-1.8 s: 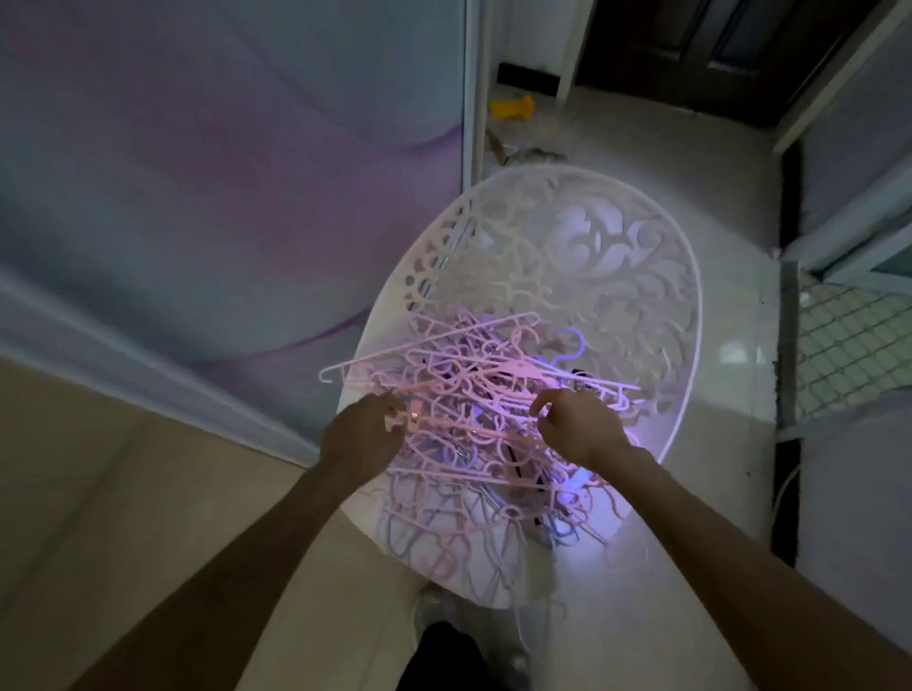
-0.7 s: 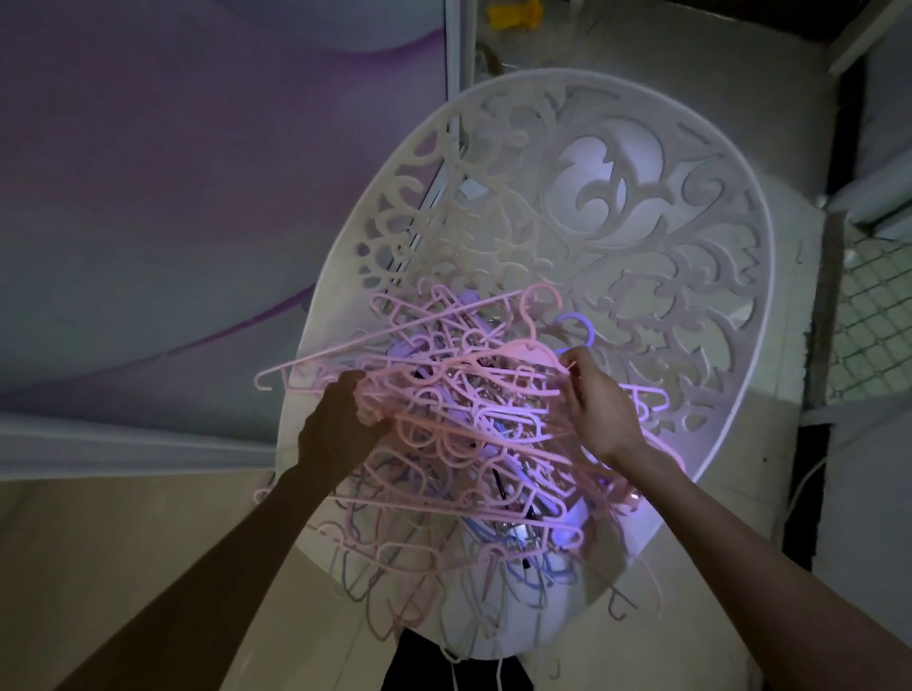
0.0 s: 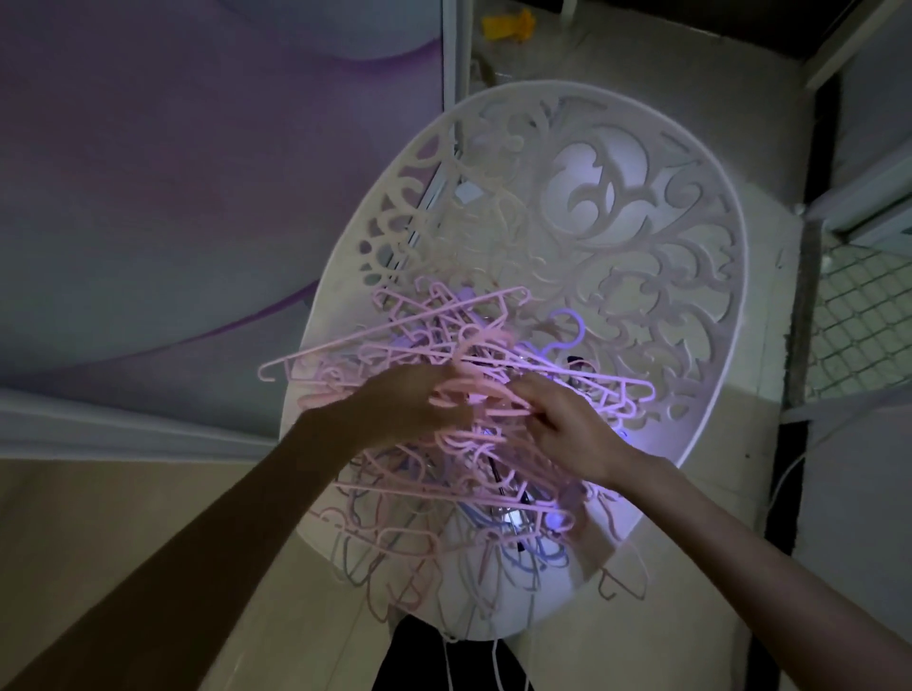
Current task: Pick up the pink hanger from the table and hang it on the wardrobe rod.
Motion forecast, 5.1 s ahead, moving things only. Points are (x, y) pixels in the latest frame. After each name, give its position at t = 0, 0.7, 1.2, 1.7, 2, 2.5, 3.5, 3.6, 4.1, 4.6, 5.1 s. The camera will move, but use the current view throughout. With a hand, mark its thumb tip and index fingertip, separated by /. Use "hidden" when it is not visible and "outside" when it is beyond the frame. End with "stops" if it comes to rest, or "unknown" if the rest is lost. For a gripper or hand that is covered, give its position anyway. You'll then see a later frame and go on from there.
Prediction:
pink hanger with clips: (477, 399) (249, 446) (343, 446) (290, 466) (265, 441) (218, 476) hidden hidden hidden hidden hidden
pink plastic hanger: (399, 339) (399, 339) (399, 339) (399, 339) (389, 315) (399, 318) hidden hidden hidden hidden hidden
pink plastic hanger: hidden (473, 396) (409, 419) (314, 446) (288, 424) (249, 446) hidden hidden hidden hidden hidden
left hand: (490, 411)/(473, 385) (256, 339)/(277, 343) (331, 370)/(362, 361) (295, 368)/(302, 380) (280, 354)/(287, 376) (234, 363)/(239, 388) unknown
right hand: (536, 422)/(489, 400) (489, 436)/(497, 354) (356, 451)/(378, 377) (439, 365)/(417, 301) (422, 355)/(402, 290) (417, 366)/(436, 286) unknown

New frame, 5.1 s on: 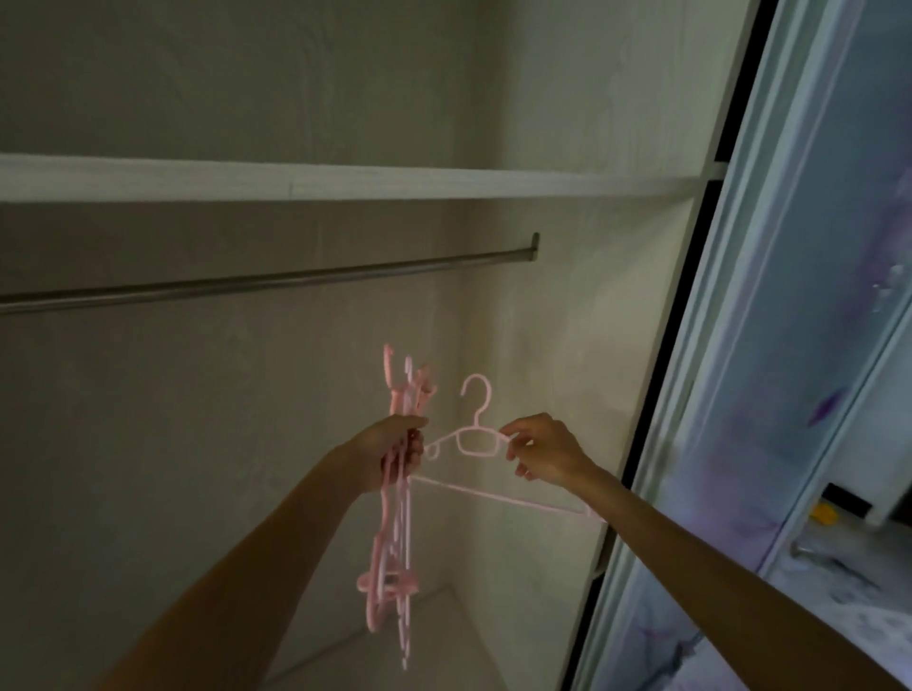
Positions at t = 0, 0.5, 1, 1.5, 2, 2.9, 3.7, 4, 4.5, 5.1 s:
pink hanger with clips: (393, 484) (421, 436) (423, 419) (422, 410) (425, 405) (435, 412) (401, 461) (408, 434) (353, 423) (364, 474)
pink plastic hanger: (487, 463) (510, 318) (502, 305) (485, 316) (532, 311) (549, 304) stops
pink plastic hanger: (406, 499) (435, 464) (436, 441) (434, 429) (437, 418) (470, 445) (524, 428) (545, 381) (475, 411) (481, 461)
left hand: (426, 427)/(417, 435) (423, 374)/(413, 378) (428, 359)/(419, 362) (427, 350)/(420, 354) (433, 343)/(425, 346) (427, 353)/(433, 358) (422, 377)/(419, 407) (426, 379)/(414, 387) (353, 380)/(354, 383) (382, 421)/(395, 428)
right hand: (519, 444)/(500, 440) (541, 310)/(531, 297) (520, 302)/(505, 284) (484, 286)/(476, 256) (502, 283)/(503, 241) (512, 476)/(469, 455) (522, 406)/(510, 414) (509, 338)/(505, 347) (465, 397)/(499, 397) (472, 388)/(470, 380)

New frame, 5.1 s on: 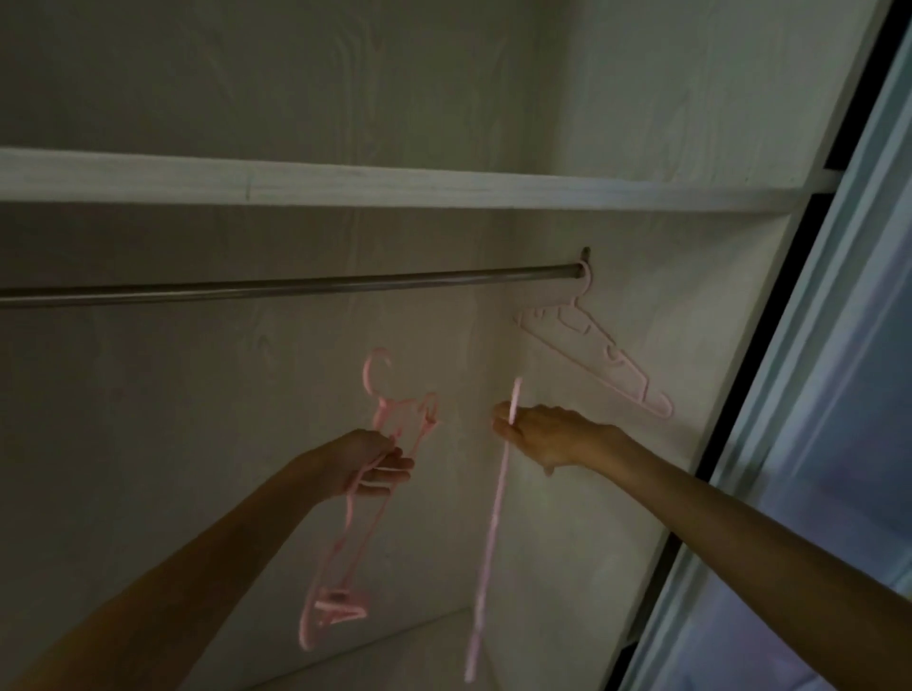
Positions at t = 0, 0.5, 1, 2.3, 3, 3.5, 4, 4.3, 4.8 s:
pink hanger with clips: (363, 506) (389, 465) (377, 456) (419, 457) (548, 367) (530, 376) (513, 368) (562, 373) (555, 361)
pink plastic hanger: (497, 506) (544, 351) (527, 357) (573, 347) stops
left hand: (391, 448)/(403, 458) (403, 401)/(412, 402) (403, 387)/(409, 390) (451, 375)/(447, 391) (432, 285)/(442, 243) (432, 310)/(435, 258) (440, 312)/(437, 256) (438, 313)/(437, 257) (460, 356)/(460, 303)
right hand: (493, 422)/(494, 410) (520, 312)/(530, 313) (506, 319)/(506, 325) (502, 327)/(501, 336) (557, 336)/(548, 358) (536, 332)/(547, 308) (547, 298)/(548, 267) (569, 297)/(568, 245) (610, 383)/(592, 348)

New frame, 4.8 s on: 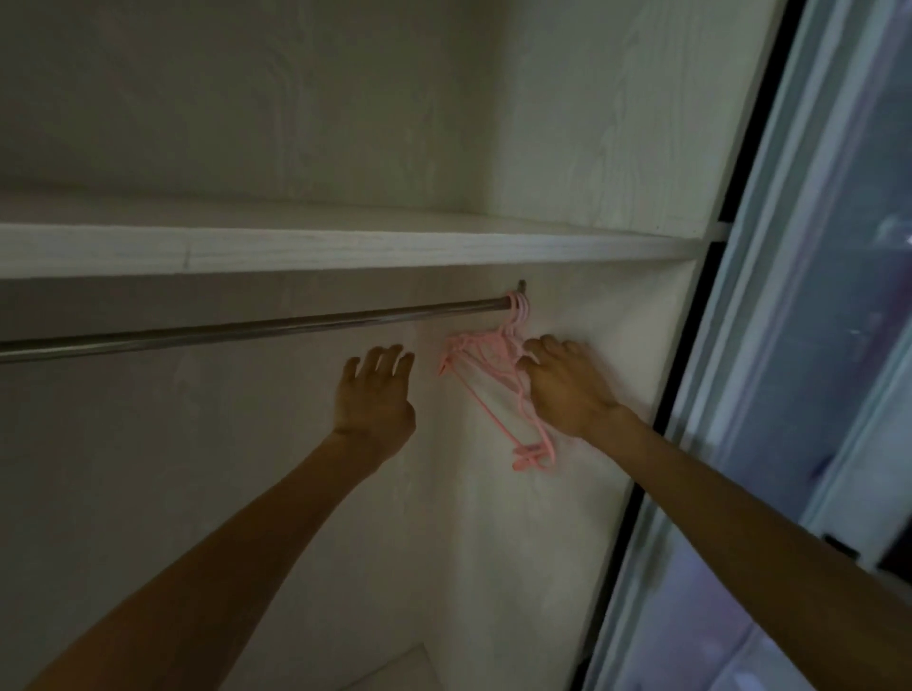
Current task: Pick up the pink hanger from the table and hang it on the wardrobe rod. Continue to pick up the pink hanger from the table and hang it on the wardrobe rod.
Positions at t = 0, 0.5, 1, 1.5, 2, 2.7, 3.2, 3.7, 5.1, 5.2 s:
pink plastic hanger: hidden hidden hidden outside outside outside outside outside outside (555, 683)
pink plastic hanger: hidden hidden hidden outside outside outside outside outside outside (390, 690)
left hand: (410, 398)/(409, 343) (603, 663)/(609, 674) outside outside outside outside outside outside outside outside
right hand: (556, 415)/(537, 382) outside outside outside outside outside outside outside outside (596, 675)/(571, 663)

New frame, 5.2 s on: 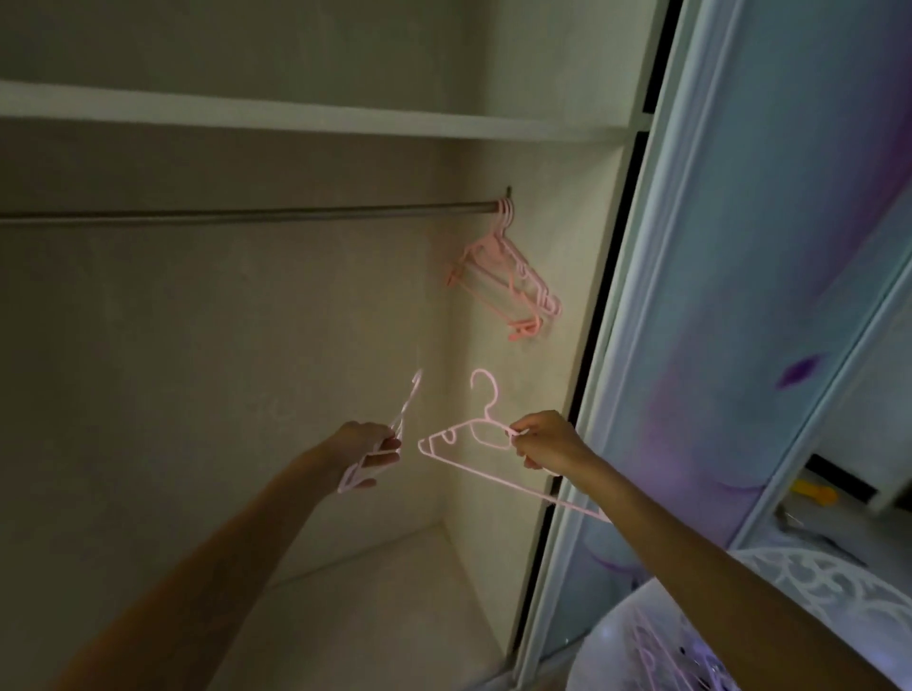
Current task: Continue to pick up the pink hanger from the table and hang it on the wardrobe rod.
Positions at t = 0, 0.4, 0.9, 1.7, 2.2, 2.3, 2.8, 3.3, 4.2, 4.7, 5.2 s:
pink plastic hanger: (496, 453) (472, 322) (441, 271) (486, 264) stops
pink plastic hanger: (382, 442) (378, 361) (353, 311) (353, 304) (391, 388) (385, 402) (457, 348) (466, 269) (483, 275) (492, 274) (486, 265)
left hand: (392, 436)/(401, 440) (386, 349)/(393, 353) (365, 297)/(372, 298) (368, 293)/(375, 296) (341, 330)/(352, 339) (346, 330)/(367, 340) (387, 296)/(399, 281) (356, 221)/(367, 196) (362, 228)/(363, 199) (366, 242)/(370, 200) (477, 385)/(479, 385)
right hand: (519, 440)/(506, 438) (483, 309)/(477, 299) (437, 255)/(436, 252) (489, 226)/(492, 195) (420, 357)/(403, 354) (410, 386)/(396, 383) (448, 340)/(438, 337) (448, 246)/(448, 248) (475, 224)/(478, 202) (486, 231)/(482, 206) (532, 391)/(524, 395)

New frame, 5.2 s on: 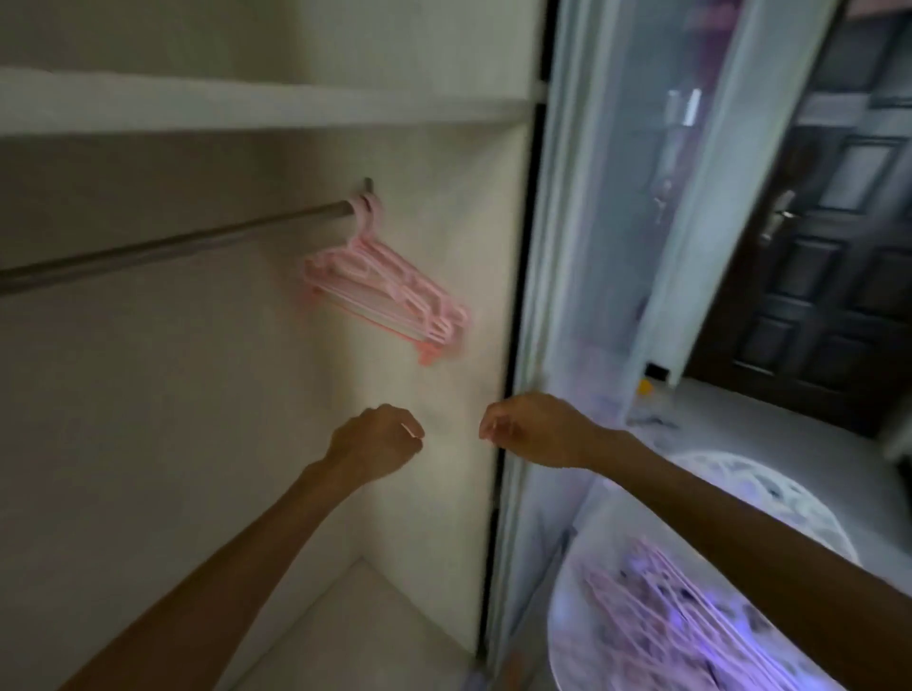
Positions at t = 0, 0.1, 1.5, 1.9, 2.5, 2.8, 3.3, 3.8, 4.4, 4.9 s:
pink plastic hanger: hidden hidden (688, 681) (678, 671) (666, 687) (675, 649) (669, 606) (651, 606) (710, 614) (691, 648)
pink plastic hanger: hidden hidden (717, 620) (717, 620) (717, 620) (717, 620) (697, 605) (701, 608) (730, 614) (685, 651)
left hand: (420, 444)/(424, 444) (478, 489)/(475, 485) (607, 638)/(590, 617) (603, 663)/(612, 654) (616, 681)/outside (655, 612)/(657, 635) (650, 573)/(658, 573) (636, 583)/(648, 580) (679, 579)/(687, 576) (659, 600)/(664, 595)
right hand: (493, 433)/(482, 438) (560, 488)/(547, 493) (772, 680)/(762, 668) outside (684, 686)/(664, 681) (695, 652)/(683, 648) (712, 640)/(734, 621) (730, 652)/(740, 631) (728, 611)/(719, 623) (697, 657)/(687, 650)

